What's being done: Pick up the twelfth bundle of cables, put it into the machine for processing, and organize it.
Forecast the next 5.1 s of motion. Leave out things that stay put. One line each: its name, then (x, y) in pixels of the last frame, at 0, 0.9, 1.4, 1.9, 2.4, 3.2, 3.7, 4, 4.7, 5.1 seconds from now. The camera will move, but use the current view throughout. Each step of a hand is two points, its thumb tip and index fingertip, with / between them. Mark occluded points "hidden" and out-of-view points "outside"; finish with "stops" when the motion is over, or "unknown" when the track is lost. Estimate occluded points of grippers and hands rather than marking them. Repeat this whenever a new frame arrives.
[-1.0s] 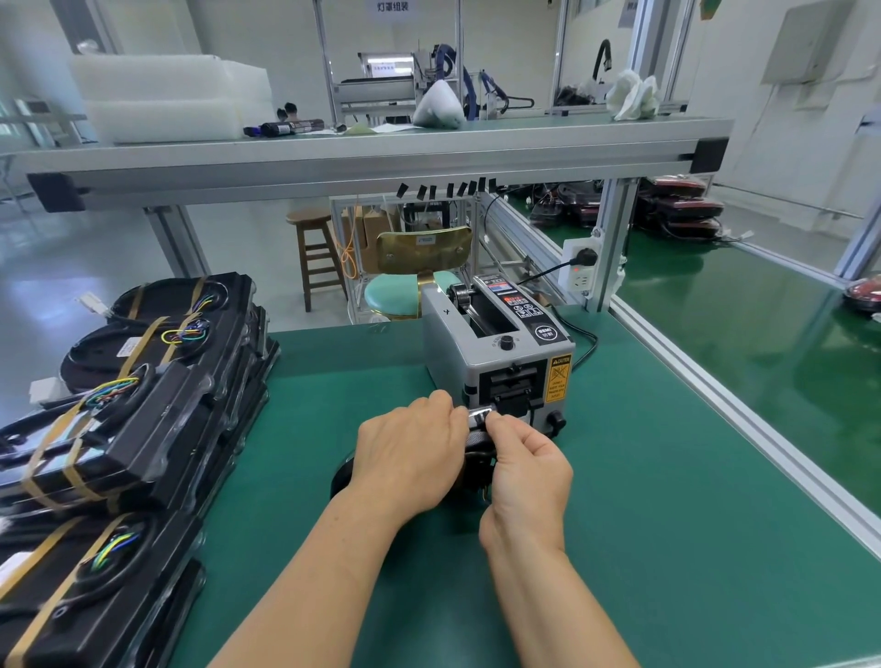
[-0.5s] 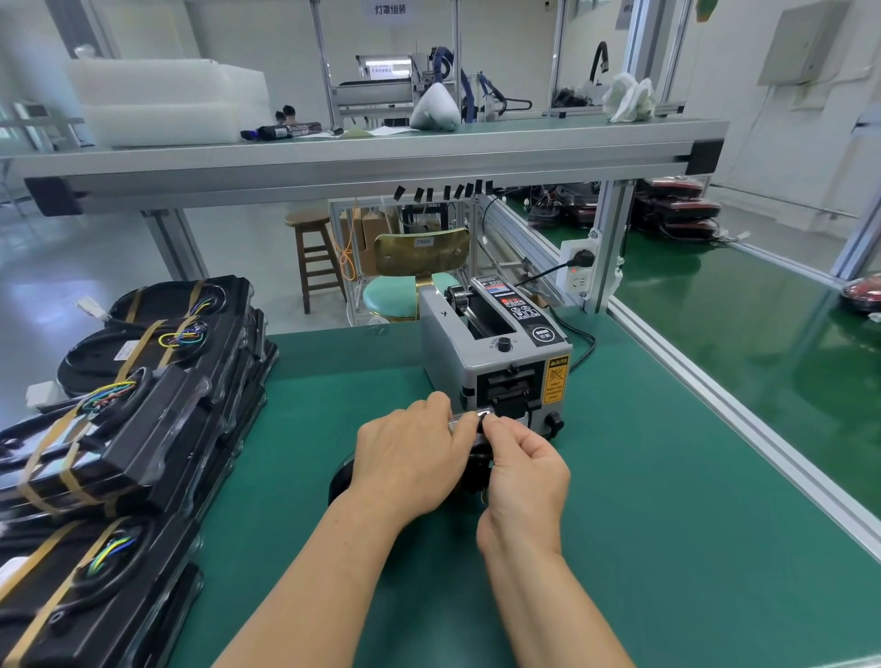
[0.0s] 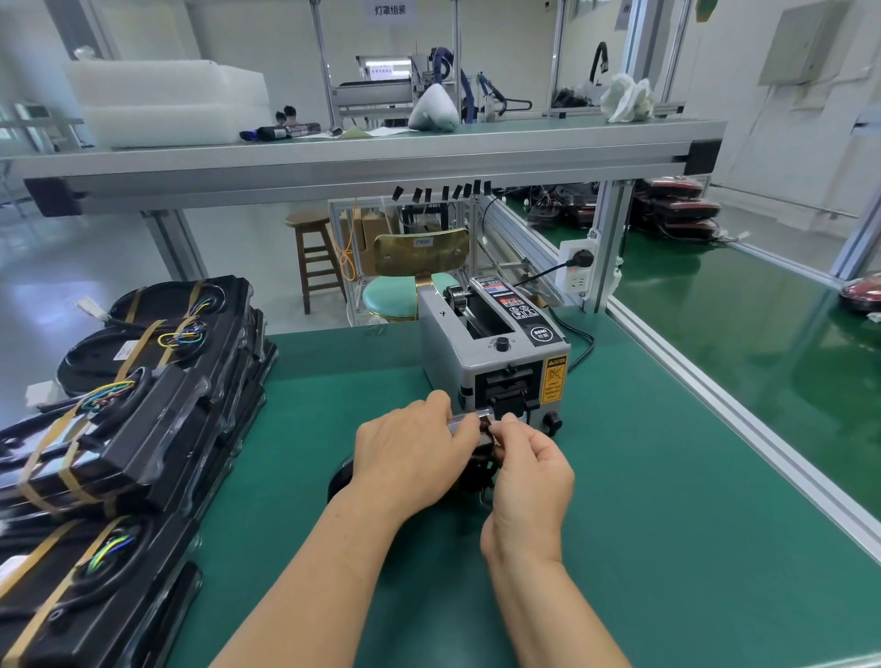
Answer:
black housing with coiled cable and tan bands: (421, 475) (425, 468) (425, 461) (415, 451) (399, 456) (338, 355) (172, 274) (103, 297) (126, 321) (126, 325)
left hand: (465, 407)/(442, 426) (447, 402)/(435, 430) (449, 401)/(440, 420) (396, 480)/(357, 410) (363, 474)/(332, 459) (276, 352)/(205, 295) (96, 262)/(83, 254) (40, 293)/(43, 310) (57, 316)/(63, 334) (56, 322)/(22, 303)
right hand: (502, 419)/(491, 425) (482, 397)/(481, 409) (472, 396)/(477, 408) (497, 399)/(477, 419) (424, 466)/(472, 422) (368, 344)/(417, 332) (191, 261)/(264, 241) (108, 280)/(195, 255) (133, 316)/(225, 291) (128, 328)/(224, 301)

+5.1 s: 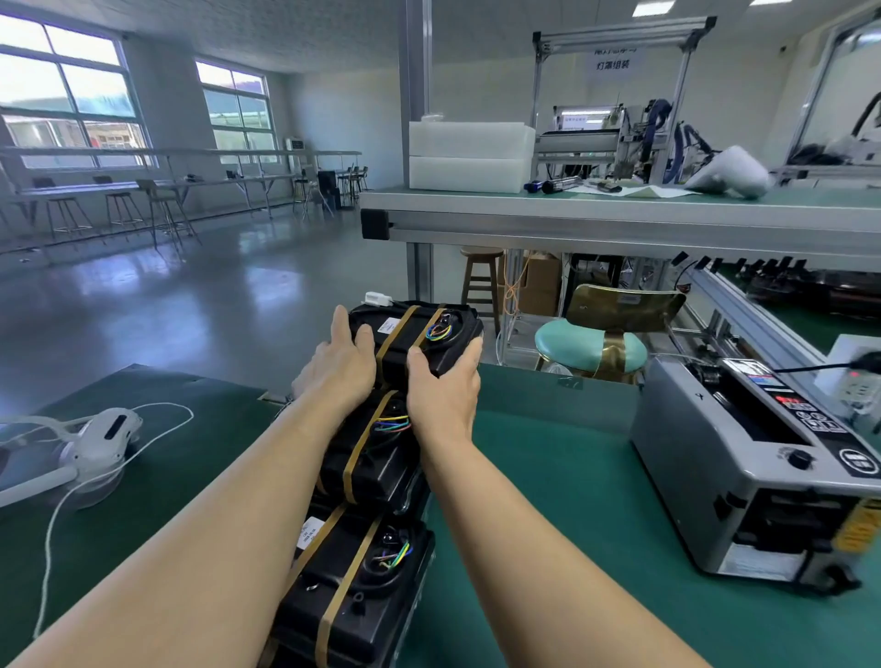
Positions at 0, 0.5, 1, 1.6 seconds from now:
left hand: (361, 325)/(338, 304) (364, 334)/(334, 330) (351, 332)/(318, 341) (348, 339)/(318, 357)
right hand: (415, 344)/(481, 334) (411, 361)/(478, 339) (405, 371)/(469, 345) (440, 381)/(506, 356)

